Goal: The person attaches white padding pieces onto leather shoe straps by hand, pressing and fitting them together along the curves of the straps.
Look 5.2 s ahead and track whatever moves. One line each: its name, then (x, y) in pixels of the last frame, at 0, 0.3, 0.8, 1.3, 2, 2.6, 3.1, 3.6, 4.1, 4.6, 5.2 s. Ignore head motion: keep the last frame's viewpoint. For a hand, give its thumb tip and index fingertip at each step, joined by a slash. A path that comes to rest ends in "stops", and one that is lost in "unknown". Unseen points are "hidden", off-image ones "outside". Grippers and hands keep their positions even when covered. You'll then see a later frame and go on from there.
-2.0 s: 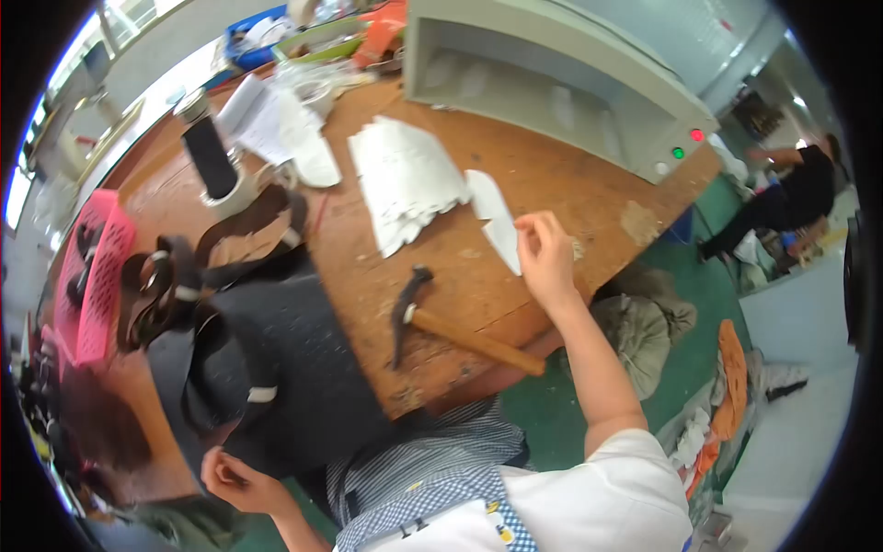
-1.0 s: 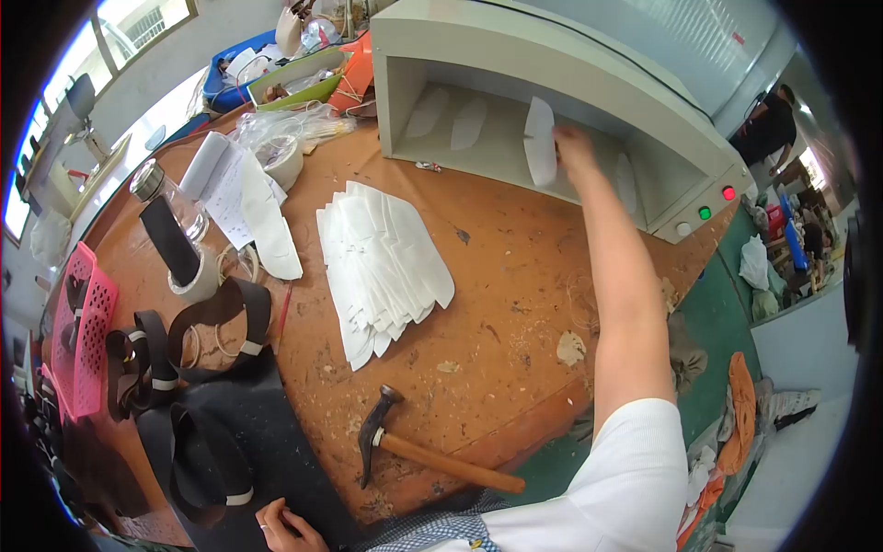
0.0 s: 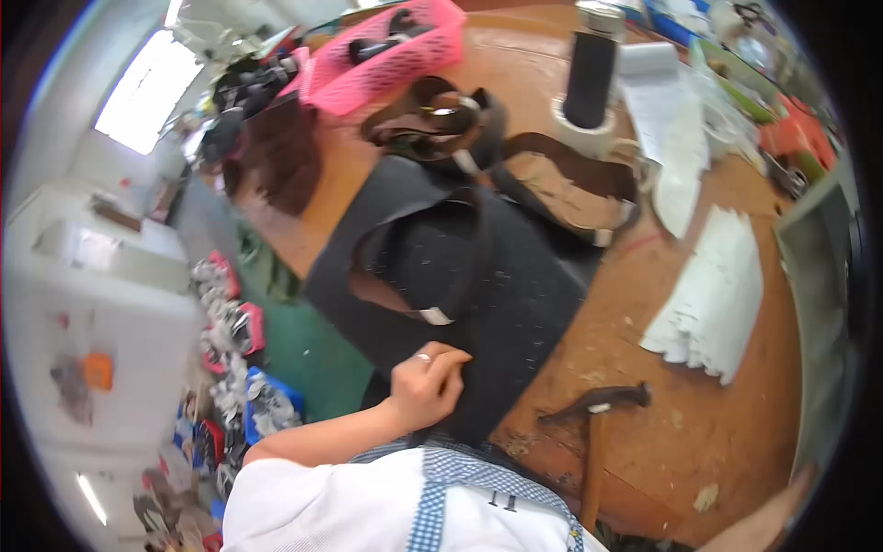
white notched padding piece: hidden hidden hidden (785, 441) (373, 418) (444, 391) (427, 349) (420, 333) (414, 328) stops
dark leather strap loop: (418, 255) (418, 255) (418, 255) (418, 255) (418, 255) (418, 255) (405, 262) stops
left hand: (455, 367)/(464, 356) (472, 363)/(479, 355) (465, 369)/(474, 359) (489, 403)/(503, 390) (372, 409)/(394, 393) (420, 325)/(418, 290) (382, 325)/(400, 316) (382, 332)/(405, 326) (382, 324)/(401, 317) (379, 326)/(398, 319) (381, 332)/(397, 320)

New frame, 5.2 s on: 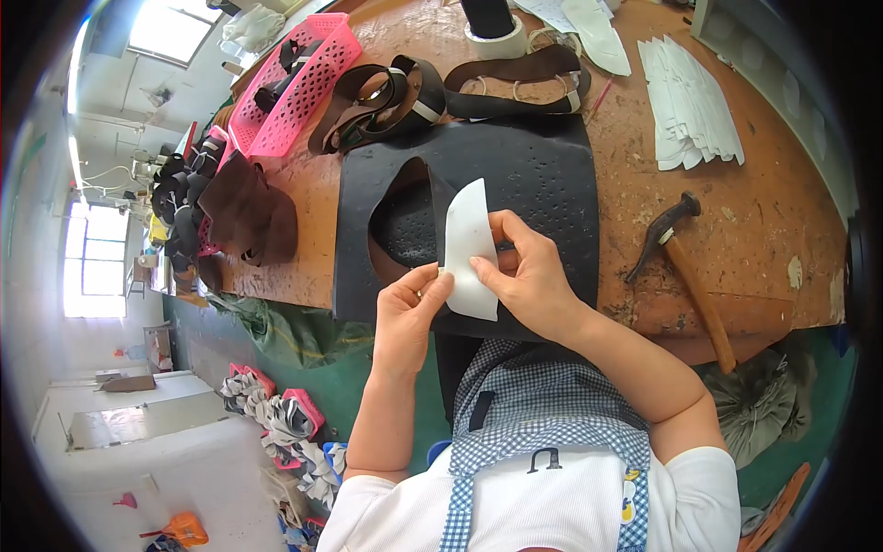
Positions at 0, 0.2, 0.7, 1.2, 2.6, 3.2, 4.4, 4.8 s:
white notched padding piece: (470, 251) (465, 256) (461, 258) (466, 272) (452, 291) (422, 295) (478, 315) (426, 290)
dark leather strap loop: (418, 228) (416, 229) (418, 229) (420, 235) (417, 245) (425, 239) (452, 220) (451, 230)
left hand: (447, 276)/(453, 261) (448, 284)/(451, 269) (442, 286)/(448, 274) (448, 300)/(450, 286) (449, 305)/(448, 285) (396, 301)/(401, 270) (460, 323)/(451, 314) (412, 287)/(406, 271)
right hand: (477, 260)/(477, 236) (472, 258)/(476, 238) (470, 251)/(472, 236) (468, 255)/(475, 237) (461, 247)/(468, 235) (440, 300)/(410, 249) (457, 234)/(453, 232) (448, 323)/(441, 279)

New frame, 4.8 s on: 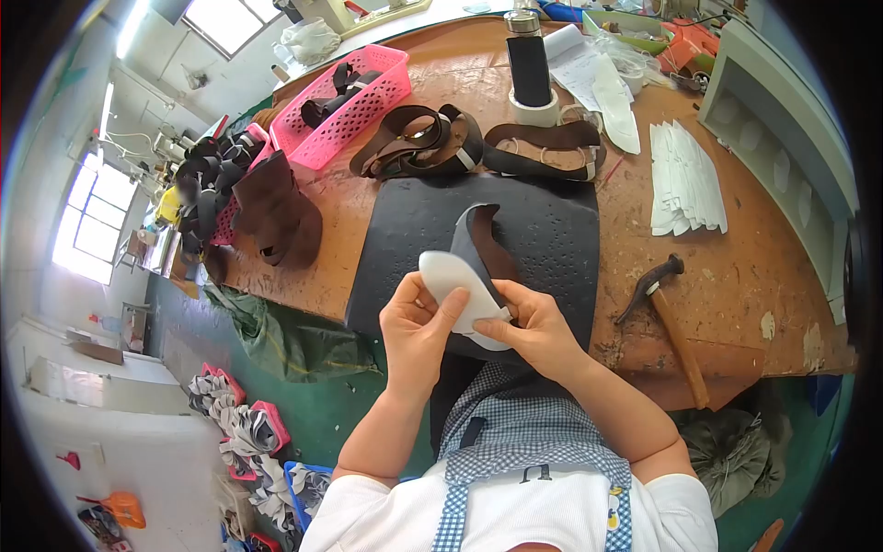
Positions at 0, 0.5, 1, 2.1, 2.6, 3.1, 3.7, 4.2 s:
white notched padding piece: (464, 297) (469, 299) (481, 309) (485, 324) (497, 324) (492, 315) (485, 289) (475, 295)
dark leather strap loop: (480, 259) (481, 262) (484, 268) (483, 283) (476, 279) (478, 307) (482, 288) (474, 299)
left hand: (456, 290)/(450, 278) (464, 284)/(458, 274) (474, 287)/(466, 282) (477, 294)/(469, 292) (482, 288)/(482, 277) (449, 252)/(471, 262) (498, 304)/(499, 304) (484, 305)/(490, 295)
right hand: (478, 326)/(473, 293) (484, 332)/(476, 306) (485, 324)/(483, 299) (489, 330)/(476, 310) (491, 300)/(488, 305) (495, 267)/(499, 302) (496, 229)/(498, 270) (486, 238)/(473, 275)

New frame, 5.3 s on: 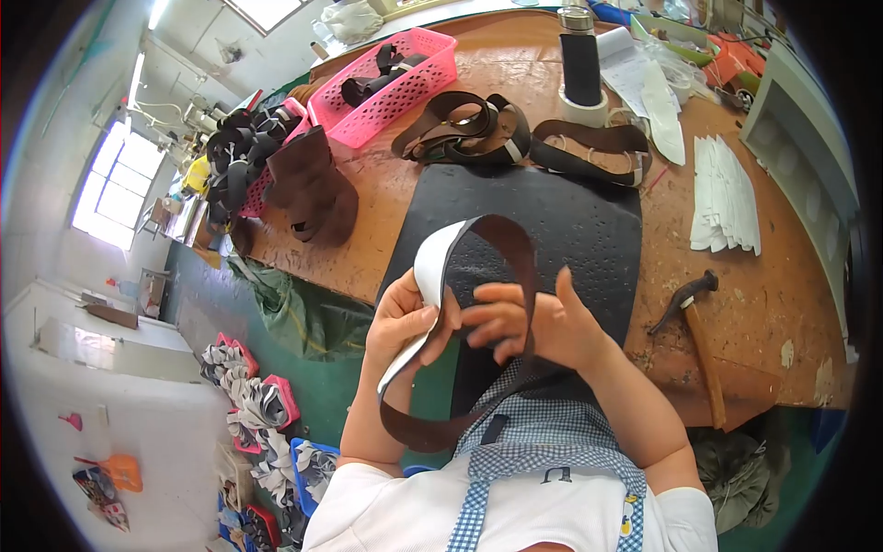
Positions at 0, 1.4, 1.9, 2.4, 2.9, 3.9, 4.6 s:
dark leather strap loop: (458, 331) (307, 143) hidden hidden hidden hidden hidden
dark leather strap loop: (589, 152) (589, 146) (590, 197) stops
left hand: (420, 308)/(441, 276) (318, 154)/(289, 118) (594, 298)/(621, 233) (738, 286)/(757, 248) (740, 276)/(752, 238) stops
right hand: (558, 276)/(488, 288) (648, 170)/(639, 154) (726, 241)/(721, 215) (764, 249)/(762, 237) (790, 227)/(790, 224) (770, 238)/(768, 235) unknown

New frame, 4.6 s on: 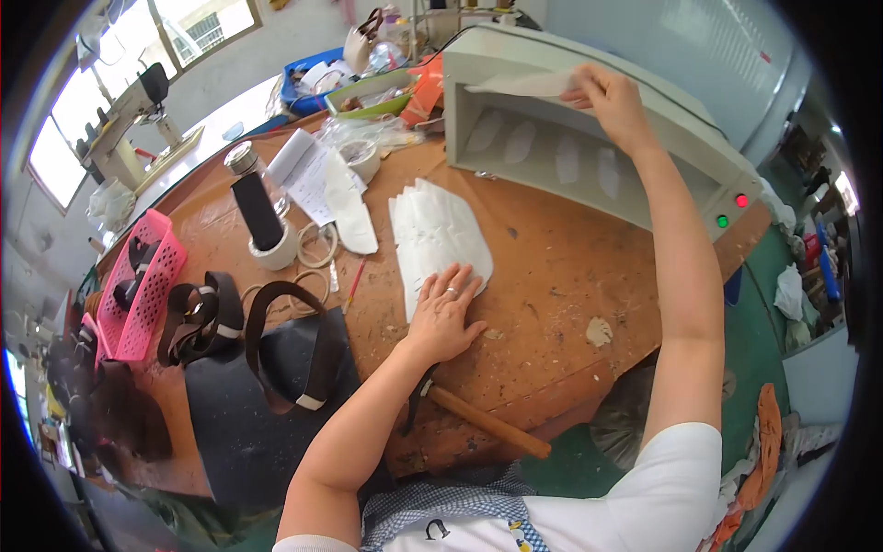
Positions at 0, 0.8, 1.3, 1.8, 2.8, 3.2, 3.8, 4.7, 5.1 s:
white notched padding piece: (608, 171) (608, 171) (608, 171) (608, 171) (608, 162) (409, 346) (286, 506) (349, 492) (360, 476)
white notched padding piece: (524, 86) (644, 173) (646, 183) hidden hidden hidden hidden hidden hidden
right hand: (582, 78)/(570, 74) (652, 187)/(660, 178) (639, 195)/(644, 190) (606, 183)/(607, 180) (615, 159)/(613, 157) (436, 295)/(414, 294) (295, 499)/(290, 490) (368, 441)/(340, 453) (372, 467)/(358, 454)

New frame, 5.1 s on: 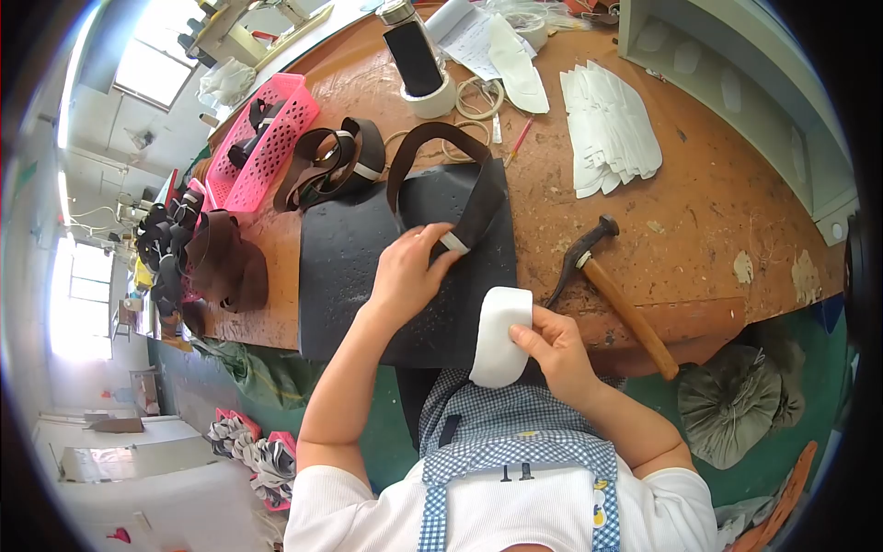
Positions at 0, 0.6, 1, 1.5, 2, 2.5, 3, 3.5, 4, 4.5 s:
dark leather strap loop: (446, 188) (270, 225) (263, 227) (334, 300) (320, 254) (313, 287) (301, 320) (338, 283) (346, 295) (345, 312)
white notched padding piece: (501, 337) (453, 352) (435, 366) (453, 345) (442, 352) (446, 342) (397, 340) (434, 348) (435, 330) (412, 326)
left hand: (449, 254)/(442, 233) (205, 208)/(219, 196) (209, 216)/(218, 204) (347, 364)/(349, 343) (308, 295)/(307, 282) (322, 333)/(328, 322) (323, 350)/(312, 333) (345, 298)/(344, 292) (359, 319)/(355, 305) (382, 328)/(393, 309)
right hand: (514, 330)/(499, 314) (471, 349)/(455, 324) (454, 363)/(437, 338) (470, 343)/(457, 318) (459, 349)/(446, 326) (462, 340)/(450, 316) (408, 341)/(400, 313) (428, 360)/(425, 325) (439, 348)/(443, 329) (419, 332)/(416, 304)

